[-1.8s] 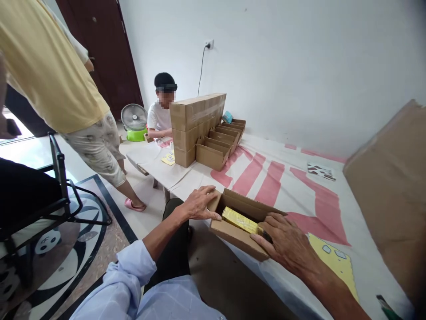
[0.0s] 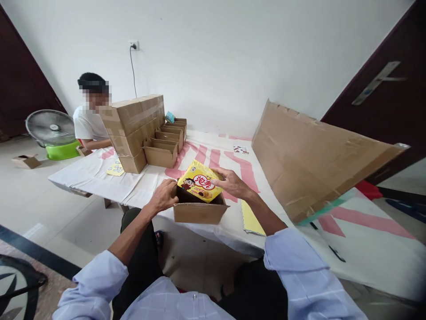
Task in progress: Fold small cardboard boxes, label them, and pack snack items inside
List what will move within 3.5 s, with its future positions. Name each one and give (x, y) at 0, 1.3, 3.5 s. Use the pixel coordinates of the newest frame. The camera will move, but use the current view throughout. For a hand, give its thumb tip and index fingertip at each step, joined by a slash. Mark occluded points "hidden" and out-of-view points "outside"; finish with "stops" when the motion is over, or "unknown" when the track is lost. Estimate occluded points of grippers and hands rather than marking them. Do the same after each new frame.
yellow snack box: (200, 181) (197, 158) (200, 162)
left hand: (175, 197)/(180, 188) (191, 167)/(188, 165) unknown
right hand: (210, 182)/(204, 173) (208, 160)/(209, 150) (212, 166)/(211, 158)

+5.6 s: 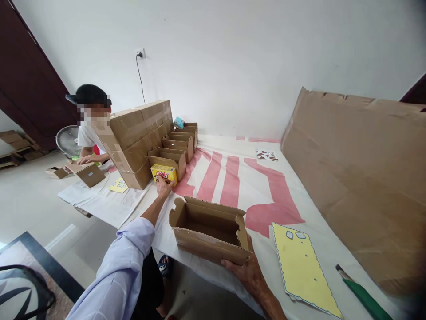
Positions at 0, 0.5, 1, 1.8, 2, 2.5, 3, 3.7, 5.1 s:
open small cardboard box: (210, 231) (210, 233) (205, 232) (200, 238) (203, 231) (211, 225) (169, 168) (160, 170) (158, 172)
yellow snack box: (164, 174) (168, 168) (168, 167) (168, 167) (168, 167) (168, 167) hidden hidden hidden
left hand: (174, 181)/(162, 176) (178, 175)/(166, 170) (177, 180)/(174, 173) (177, 252)/(176, 235) (181, 246)/(183, 221) (191, 226)/(193, 226) (155, 173)/(158, 172) (149, 170)/(152, 158) (279, 315)/(284, 288)
right hand: (223, 257)/(240, 224) (224, 259)/(240, 226) (219, 258)/(238, 224) (216, 264)/(236, 228) (217, 259)/(237, 227) (219, 252)/(238, 224) (219, 251)/(234, 226) (220, 250)/(227, 227) (286, 286)/(289, 271)

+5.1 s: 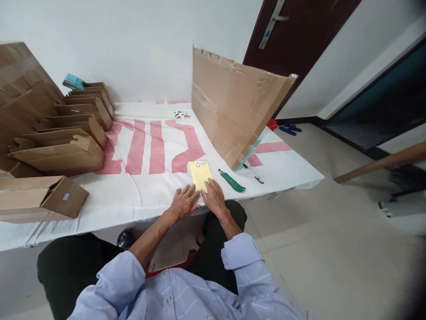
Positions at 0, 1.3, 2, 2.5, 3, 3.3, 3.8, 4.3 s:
taped small cardboard box: (40, 199) (40, 199) (40, 199) (40, 199) (40, 199) (40, 199) (46, 196) (90, 189)
left hand: (198, 204)/(200, 191) (198, 205)/(199, 192) (192, 205)/(191, 194) (162, 201)/(162, 192) (45, 217)/(46, 215) outside (3, 192)/(7, 195) (59, 191)/(59, 188)
right hand: (201, 190)/(202, 181) (236, 184)/(237, 181) (209, 184)/(210, 181) unknown

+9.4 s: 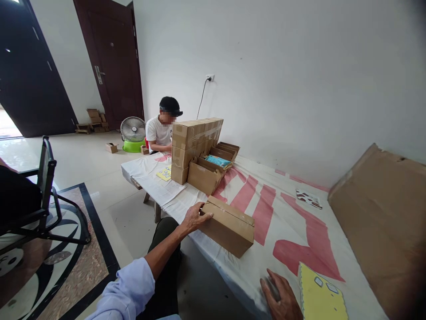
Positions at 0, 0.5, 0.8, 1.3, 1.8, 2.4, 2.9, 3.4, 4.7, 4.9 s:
taped small cardboard box: (226, 226) (226, 226) (227, 227) (228, 234) (228, 234) (228, 234) (227, 234) (242, 238) (223, 237) (223, 235)
small white label sticker: hidden hidden hidden hidden hidden hidden hidden (225, 220) (199, 218) (195, 218)
left hand: (210, 214)/(208, 207) (211, 214)/(208, 206) (212, 215)/(208, 206) (212, 223)/(211, 209) (210, 214)/(211, 209) (209, 215)/(210, 207) (209, 220)/(200, 203) (227, 246)/(218, 218) (201, 218)/(199, 218) (198, 212)/(194, 214)
right hand: (262, 280)/(264, 271) (247, 257)/(258, 242) (239, 246)/(252, 229) (241, 249)/(249, 235) (243, 250)/(251, 236) (245, 249)/(255, 233) (247, 242)/(255, 228) (277, 258)/(275, 244) (238, 254)/(254, 241) (242, 256)/(257, 243)

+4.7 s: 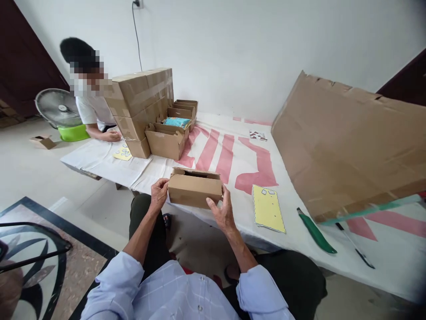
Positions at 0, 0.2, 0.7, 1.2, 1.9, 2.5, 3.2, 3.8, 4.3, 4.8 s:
small white label sticker: (169, 183) (165, 184) (188, 199) (202, 201) (236, 214) hidden hidden hidden hidden hidden
left hand: (171, 182)/(170, 183) (166, 178)/(165, 181) (186, 195)/(185, 195) (201, 199)/(199, 200) (200, 197)/(197, 197) (190, 190)/(188, 191) stops
right hand: (208, 197)/(219, 183) (211, 198)/(221, 183) (189, 205)/(190, 197) (203, 205)/(202, 205) (238, 210)/(235, 212) (262, 198)/(257, 200) (258, 195)/(255, 200) (256, 199)/(253, 200) (263, 199)/(256, 200) (259, 195)/(253, 198)

